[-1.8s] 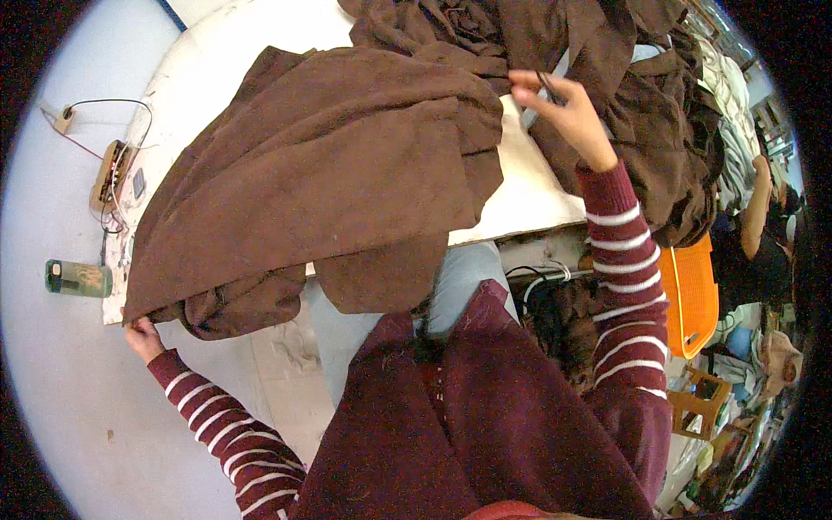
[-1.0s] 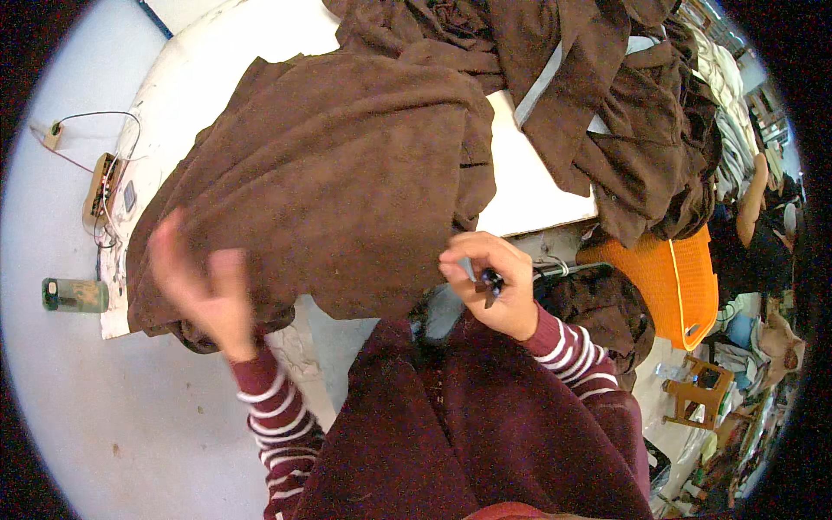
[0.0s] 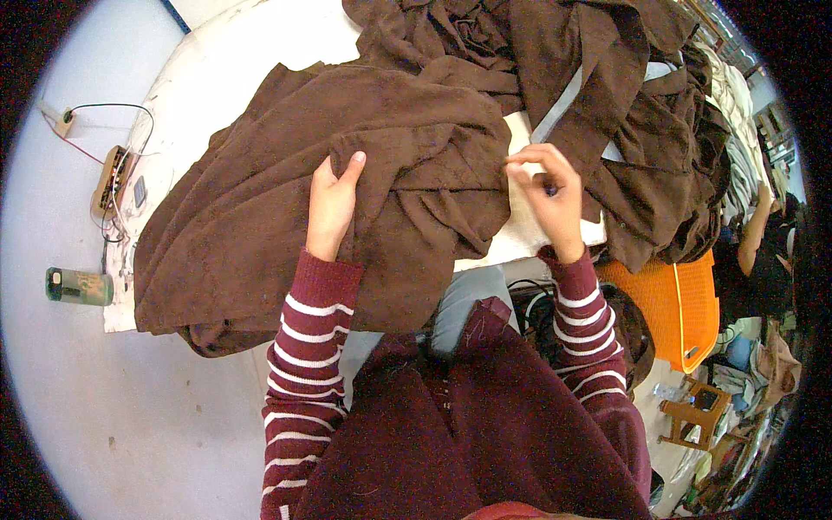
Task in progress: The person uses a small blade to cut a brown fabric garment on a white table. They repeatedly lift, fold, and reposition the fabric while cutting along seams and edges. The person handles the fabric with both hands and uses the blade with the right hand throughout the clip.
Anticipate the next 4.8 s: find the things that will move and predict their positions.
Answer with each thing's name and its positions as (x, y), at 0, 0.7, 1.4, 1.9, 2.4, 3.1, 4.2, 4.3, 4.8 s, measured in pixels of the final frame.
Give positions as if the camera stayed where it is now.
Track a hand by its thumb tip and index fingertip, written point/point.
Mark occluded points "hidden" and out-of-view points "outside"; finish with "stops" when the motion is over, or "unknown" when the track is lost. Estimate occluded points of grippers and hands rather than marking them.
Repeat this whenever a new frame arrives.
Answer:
brown fabric garment: (325, 201) (324, 201) (324, 201) (323, 200) (315, 207) (305, 211) (298, 220) (297, 220) (301, 210)
small blue-black thread snips: (547, 186) (558, 184) (529, 172) (510, 180) (515, 183) hidden (485, 217) (497, 212) (489, 210)
left hand: (360, 152)/(361, 146) (359, 153)/(356, 147) (359, 153)/(360, 146) (360, 154)/(359, 147) (400, 157)/(376, 107) (444, 194)/(401, 150) (430, 220)/(374, 160) (429, 222)/(374, 163) (432, 212)/(378, 154)
right hand: (504, 172)/(508, 163) (535, 178)/(544, 154) (506, 178)/(518, 162) (496, 187)/(507, 170) (488, 184)/(495, 168) (489, 136)/(481, 121) (462, 209)/(458, 197) (464, 205)/(461, 197) (470, 222)/(479, 191)

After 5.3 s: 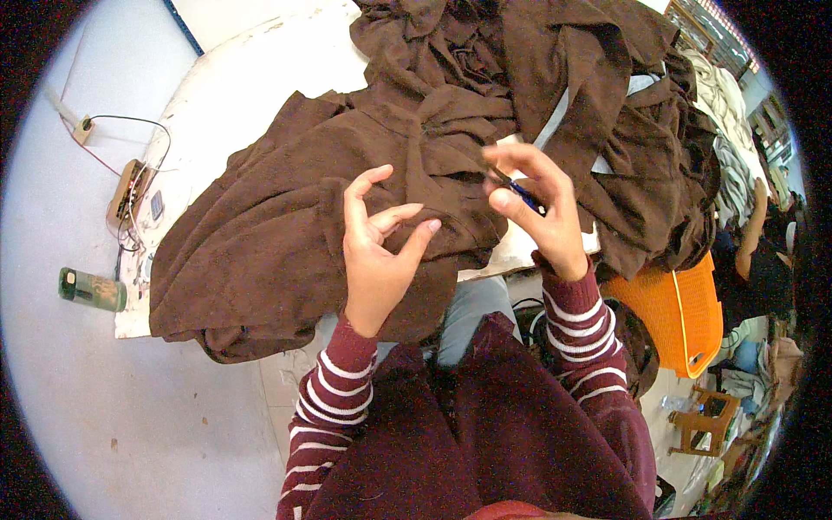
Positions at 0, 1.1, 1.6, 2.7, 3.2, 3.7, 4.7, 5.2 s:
brown fabric garment: (318, 224) (301, 244) (414, 244) (693, 221) (567, 93) (633, 327) hidden hidden
brown buttoned garment: (439, 62) (439, 62) (439, 62) (439, 62) (439, 62) (439, 62) (436, 174) (216, 338)
left hand: (432, 223)/(384, 170) (292, 307)/(206, 254) (534, 283)/(577, 237) (611, 247)/(605, 197) outside (495, 59)/(497, 50) (385, 201)/(352, 166) (66, 305)/(72, 231)
right hand: (486, 198)/(487, 160) (330, 217)/(303, 180) (648, 245)/(652, 210) (729, 212)/(745, 178) (658, 94)/(670, 59) (667, 292)/(684, 265) (343, 129)/(356, 120) (261, 271)/(236, 239)

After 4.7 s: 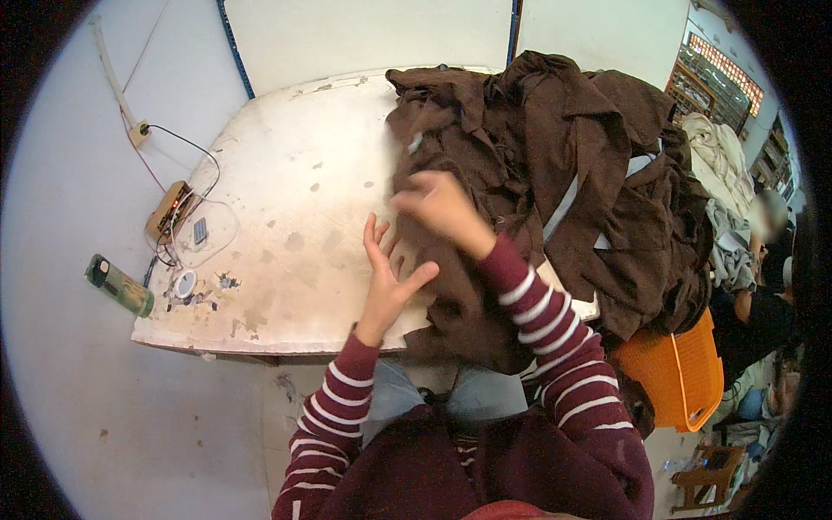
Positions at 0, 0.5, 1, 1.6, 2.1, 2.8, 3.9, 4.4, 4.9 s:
small blue-black thread snips: hidden hidden hidden hidden (609, 254) (514, 247) (469, 308) (499, 321) (487, 328)
brown buttoned garment: (468, 247) (284, 355) (385, 264) (432, 224) (433, 238) (428, 249) (409, 247) (425, 253) (425, 253)
left hand: (426, 265)/(399, 233) (152, 277)/(178, 218) unknown
right hand: (397, 201)/(405, 195) (328, 303)/(301, 275) unknown

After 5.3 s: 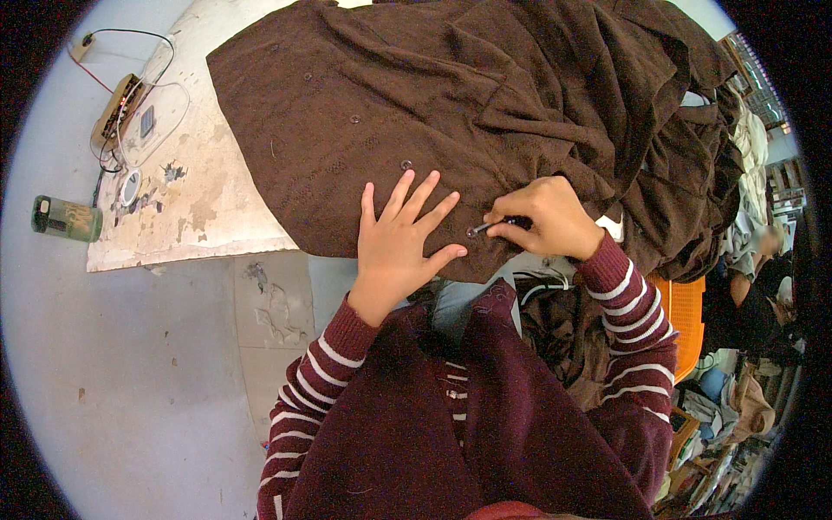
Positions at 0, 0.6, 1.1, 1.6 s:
small blue-black thread snips: (501, 225) (547, 220) (418, 172) (419, 174)
brown buttoned garment: (426, 121) (409, 129) (406, 123) (406, 123)
right hand: (495, 231)/(495, 215) (528, 238)/(526, 208) (414, 183)/(417, 165) (413, 184)/(415, 167)

